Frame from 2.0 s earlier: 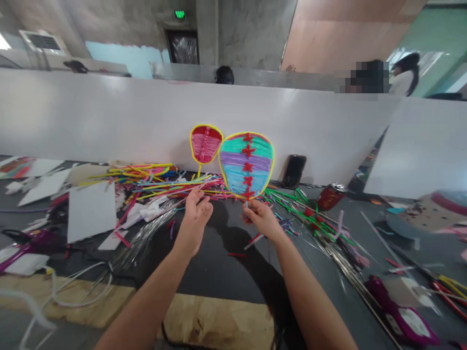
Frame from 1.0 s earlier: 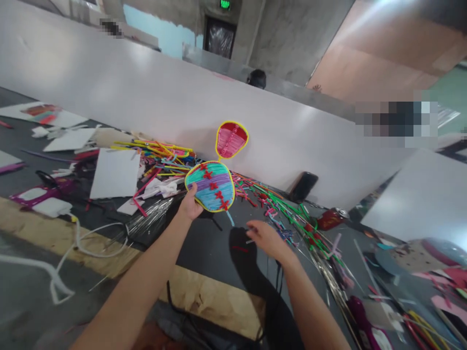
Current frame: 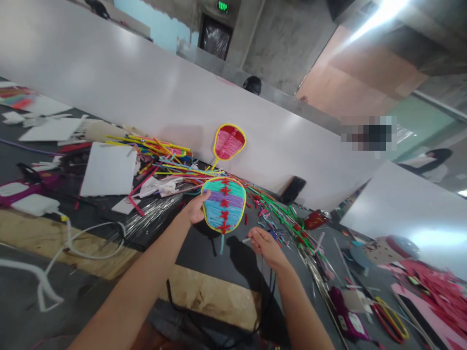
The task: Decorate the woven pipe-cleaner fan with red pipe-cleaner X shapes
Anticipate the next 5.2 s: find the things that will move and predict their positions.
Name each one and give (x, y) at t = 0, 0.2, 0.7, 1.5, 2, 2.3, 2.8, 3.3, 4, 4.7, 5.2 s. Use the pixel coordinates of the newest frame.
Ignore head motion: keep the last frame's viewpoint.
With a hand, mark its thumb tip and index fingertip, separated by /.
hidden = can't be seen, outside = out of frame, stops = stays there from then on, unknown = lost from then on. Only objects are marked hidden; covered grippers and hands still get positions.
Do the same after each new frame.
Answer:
teal and purple woven fan with red X shapes: (223, 204) (226, 218) (225, 224) stops
short red pipe-cleaner scrap: (236, 247) (236, 247) (236, 247) (267, 263) (287, 274) hidden hidden hidden hidden hidden hidden
left hand: (212, 193)/(219, 192) (220, 201)/(224, 203) (211, 230)/(210, 207) (226, 299)/(241, 291) (208, 286)/(220, 279) (193, 279)/(205, 273) (201, 282)/(204, 277) (213, 272)/(211, 278) (209, 262)/(208, 266) (210, 266)/(209, 271) (212, 263)/(210, 270)
right hand: (253, 230)/(251, 238) (294, 237)/(291, 244) (336, 268)/(332, 280) (351, 263)/(349, 285) (286, 276)/(286, 278) (308, 271)/(308, 276) (326, 255)/(324, 254) (314, 257)/(311, 263) (311, 257)/(319, 274) (292, 246)/(293, 258) (286, 234)/(281, 227)

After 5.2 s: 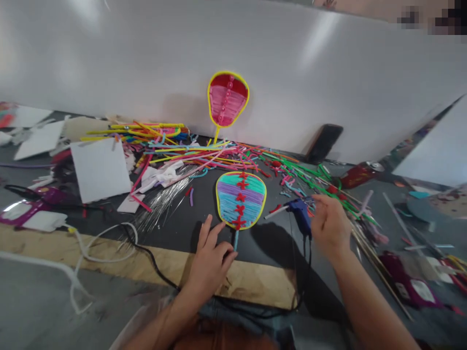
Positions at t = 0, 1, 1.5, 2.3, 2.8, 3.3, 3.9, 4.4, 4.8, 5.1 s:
pale pink pipe cleaner: hidden hidden hidden hidden hidden hidden hidden hidden (227, 167) (263, 152)
right hand: (318, 206)/(310, 198) (197, 193)/(191, 187) (243, 174)/(237, 169) (231, 163)/(228, 165) (250, 166)/(251, 167) (301, 170)/(299, 171) (245, 163)/(243, 164) (227, 160)/(226, 160) (248, 148)/(246, 150) (260, 150)/(260, 152)

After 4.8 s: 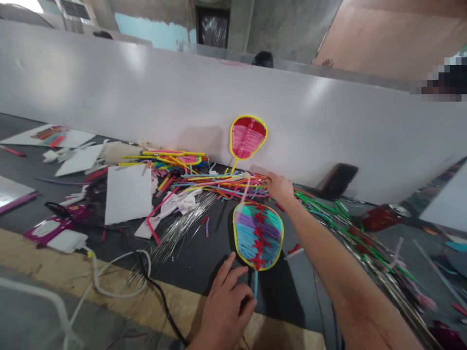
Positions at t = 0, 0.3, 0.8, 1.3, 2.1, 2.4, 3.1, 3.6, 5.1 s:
orange pipe cleaner: hidden (278, 182) (324, 189) (346, 178) (290, 190) (296, 193) (319, 202) (336, 210) hidden
pale pink pipe cleaner: (244, 194) (282, 183) (273, 200) (273, 200) (273, 200) (276, 202) (283, 209) (296, 207) hidden
left hand: (245, 296)/(249, 303) (246, 295)/(250, 303) (244, 292)/(248, 300) (247, 289)/(249, 297) (247, 293)/(250, 301) (247, 296)/(250, 303) (245, 293)/(249, 298) (244, 289)/(248, 280) unknown
right hand: (268, 179)/(264, 180) (279, 181)/(278, 183) (320, 194)/(320, 192) (338, 189)/(334, 189) (280, 187)/(277, 187) (264, 189)/(263, 188) (284, 181)/(282, 181) (322, 186)/(317, 186) (354, 208)/(342, 204)

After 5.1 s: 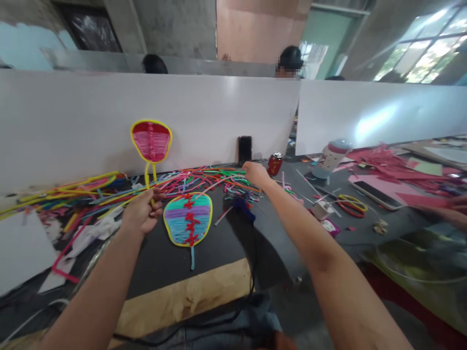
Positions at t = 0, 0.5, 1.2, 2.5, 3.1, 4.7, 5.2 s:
yellow pipe cleaner: hidden (127, 181) (135, 194) (146, 194) (176, 188) (316, 236) (304, 233)
right hand: (246, 170)/(242, 170) (222, 191)/(215, 185) (198, 213)/(195, 212) unknown

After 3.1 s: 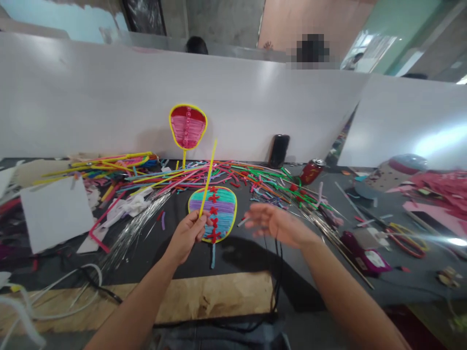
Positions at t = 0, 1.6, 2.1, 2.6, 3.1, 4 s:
teal and purple woven fan with red X shapes: (214, 213) (214, 213) (214, 213) (212, 211) (214, 209) (212, 177)
yellow pipe cleaner: (208, 179) (371, 272) (352, 263) (266, 246) (241, 229) (274, 197)
left hand: (208, 217)/(211, 217) outside/(271, 328) (195, 271)/(194, 261) (207, 251)/(206, 259) (216, 250)/(214, 249) (220, 219)/(215, 214)
right hand: (275, 208)/(253, 211) (343, 289)/(327, 268) (336, 251)/(335, 237) (250, 229)/(246, 232) (229, 212)/(236, 212) (270, 196)/(265, 187)

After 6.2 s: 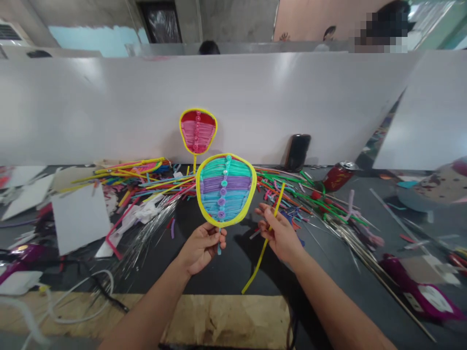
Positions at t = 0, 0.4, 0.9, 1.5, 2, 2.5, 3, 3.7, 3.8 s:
teal and purple woven fan with red X shapes: (225, 189) (243, 195) (232, 208) (234, 210) (228, 205) (222, 201) (233, 207) (253, 219) (253, 220)
yellow pipe cleaner: (267, 238) (266, 242) (265, 246) (267, 248) (265, 249) (263, 252) (270, 244) (265, 249) (263, 249)
left hand: (224, 236)/(222, 227) (232, 247)/(233, 235) (221, 228)/(223, 223) (223, 228)/(227, 225) (222, 225)/(222, 220) (220, 224)/(218, 219) (220, 233)/(220, 226) (237, 244)/(225, 201) (240, 244)/(226, 192)
right hand: (265, 209)/(262, 206) (259, 218)/(261, 219) (258, 220)/(252, 220) (257, 225)/(248, 216) (251, 226)/(247, 218) (244, 229)/(249, 237) (259, 218)/(255, 217) (258, 216)/(263, 221) (258, 216)/(263, 222)

